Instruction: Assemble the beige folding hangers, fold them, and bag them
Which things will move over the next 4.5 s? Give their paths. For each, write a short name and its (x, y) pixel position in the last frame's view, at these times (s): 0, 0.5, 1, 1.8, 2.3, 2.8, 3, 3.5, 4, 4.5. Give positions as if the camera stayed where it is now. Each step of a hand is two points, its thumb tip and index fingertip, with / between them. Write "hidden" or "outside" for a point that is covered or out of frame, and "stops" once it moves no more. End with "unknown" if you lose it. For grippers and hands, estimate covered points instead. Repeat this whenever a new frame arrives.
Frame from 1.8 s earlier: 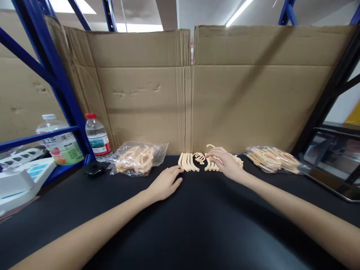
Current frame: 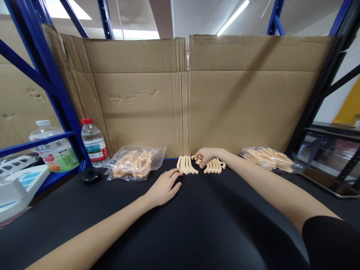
left hand: (180, 183)/(184, 176) (180, 182)/(185, 174) (182, 181)/(185, 174) (180, 183)/(181, 186) (181, 183)/(182, 187) (180, 184)/(181, 188) (180, 184)/(181, 188) (179, 179)/(183, 173) (180, 176)/(184, 166) (179, 175)/(183, 166)
right hand: (203, 169)/(197, 162) (223, 156)/(218, 152) (227, 166)/(224, 165) (229, 174)/(230, 178) (231, 178)/(234, 181) (231, 179)/(235, 181) (231, 179)/(236, 181) (230, 178)/(234, 181) (227, 172)/(233, 177) (201, 161)/(195, 158)

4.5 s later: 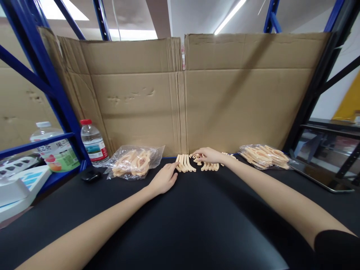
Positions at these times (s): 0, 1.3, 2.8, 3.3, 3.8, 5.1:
beige hanger hook: (194, 154) hidden (207, 170) (208, 170) (199, 164) (196, 172)
beige hanger arm: (177, 160) (187, 167) (185, 185) (183, 177) (176, 176) (179, 176)
left hand: (176, 173)/(180, 164) (195, 184)/(194, 186) (201, 190)/(192, 190) (200, 186)/(191, 178) (196, 182)/(195, 177) (200, 187)/(197, 184)
right hand: (197, 160)/(192, 156) (206, 173)/(204, 174) (201, 187)/(203, 187) (199, 186)/(200, 187) (206, 169)/(201, 168) (206, 178)/(207, 171)

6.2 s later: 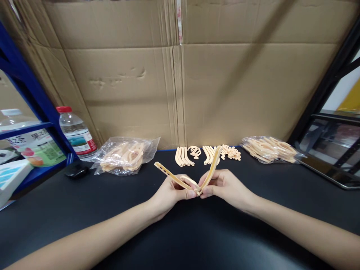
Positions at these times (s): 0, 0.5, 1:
left hand: (199, 195)/(197, 192) (200, 195)/(197, 192) (196, 190)/(190, 188)

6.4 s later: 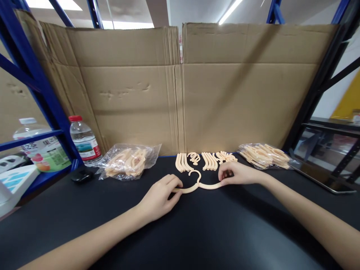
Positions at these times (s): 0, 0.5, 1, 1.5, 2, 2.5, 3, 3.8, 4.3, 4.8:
beige hanger hook: (192, 154) (193, 154) (197, 151) (208, 157) (211, 167) (207, 169) stops
beige hanger arm: (177, 163) (178, 160) (175, 163) (185, 162) (180, 183) (180, 188) (181, 191) (181, 191) (181, 191) (182, 194)
left hand: (178, 190)/(181, 190) (179, 161)/(177, 158) (179, 161)/(176, 157) (182, 171)/(185, 162) (187, 184)/(183, 184) (191, 192)/(188, 189) (192, 195)/(190, 194) (191, 194)/(189, 194) (191, 195)/(191, 193) (192, 199)/(193, 198)
right hand: (220, 182)/(221, 181) (193, 160)/(191, 157) (196, 147)/(195, 149) (214, 154)/(211, 155) (204, 178)/(205, 169) (202, 189)/(202, 189) (202, 191)/(203, 191) (203, 188)/(200, 188) (202, 189)/(201, 191) (198, 191)/(203, 192)

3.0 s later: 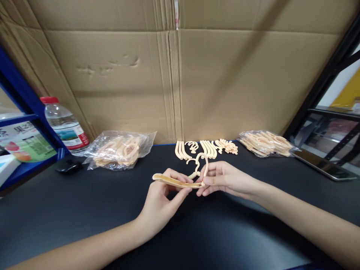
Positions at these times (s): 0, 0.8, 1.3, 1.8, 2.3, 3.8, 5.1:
beige hanger hook: (206, 159) (207, 158) (206, 159) (207, 160) (205, 159) (195, 165) hidden
beige hanger arm: (176, 183) (176, 184) (176, 183) (177, 187) (171, 177) (171, 175) (170, 184)
beige hanger arm: (204, 148) (204, 148) (204, 148) (204, 148) (204, 148) (211, 144) (203, 170)
left hand: (189, 186)/(187, 186) (187, 186)/(186, 186) (188, 187)/(188, 185) (189, 190)/(190, 190) (188, 182)/(180, 173) (198, 189)/(192, 187) (198, 196)/(195, 195)
right hand: (201, 182)/(201, 182) (201, 179)/(198, 179) (200, 181)/(199, 181) (196, 183)/(201, 183) (196, 178)/(198, 180) (216, 145)/(213, 148) (198, 191)/(195, 182)

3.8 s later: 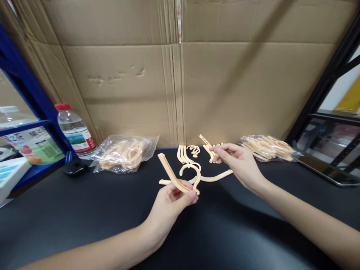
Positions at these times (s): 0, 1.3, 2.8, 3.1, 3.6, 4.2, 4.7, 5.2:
beige hanger hook: (198, 165) (198, 165) (198, 165) (198, 165) (198, 165) (203, 160) (203, 159) (201, 160)
beige hanger arm: (170, 182) (170, 182) (170, 182) (170, 182) (170, 182) (184, 174) (185, 174) (181, 173)
beige hanger arm: (216, 178) (216, 178) (216, 178) (216, 178) (216, 178) (217, 172) (206, 173) (203, 171)
beige hanger hook: (196, 169) hidden (198, 164) (198, 165) (203, 162) (197, 160) stops
beige hanger arm: (174, 178) (173, 186) (180, 190) (182, 188) (187, 180) (184, 178) (184, 178) (180, 177)
beige hanger arm: (211, 149) (204, 174) (216, 185) (216, 186) (220, 180) (216, 176) (206, 175) (202, 174)
left hand: (199, 192)/(194, 190) (199, 199)/(196, 198) (173, 190)/(171, 188) (173, 187)/(172, 188) (178, 180)/(182, 180) (172, 177)/(176, 178) (175, 178)/(181, 178) (169, 176)/(174, 178)
right hand: (217, 150)/(213, 152) (199, 194)/(197, 185) (225, 184)/(227, 181) (226, 186)/(228, 184) (233, 180)/(227, 178) (227, 174)/(216, 171) (205, 179)/(197, 173) (205, 175)/(196, 168)

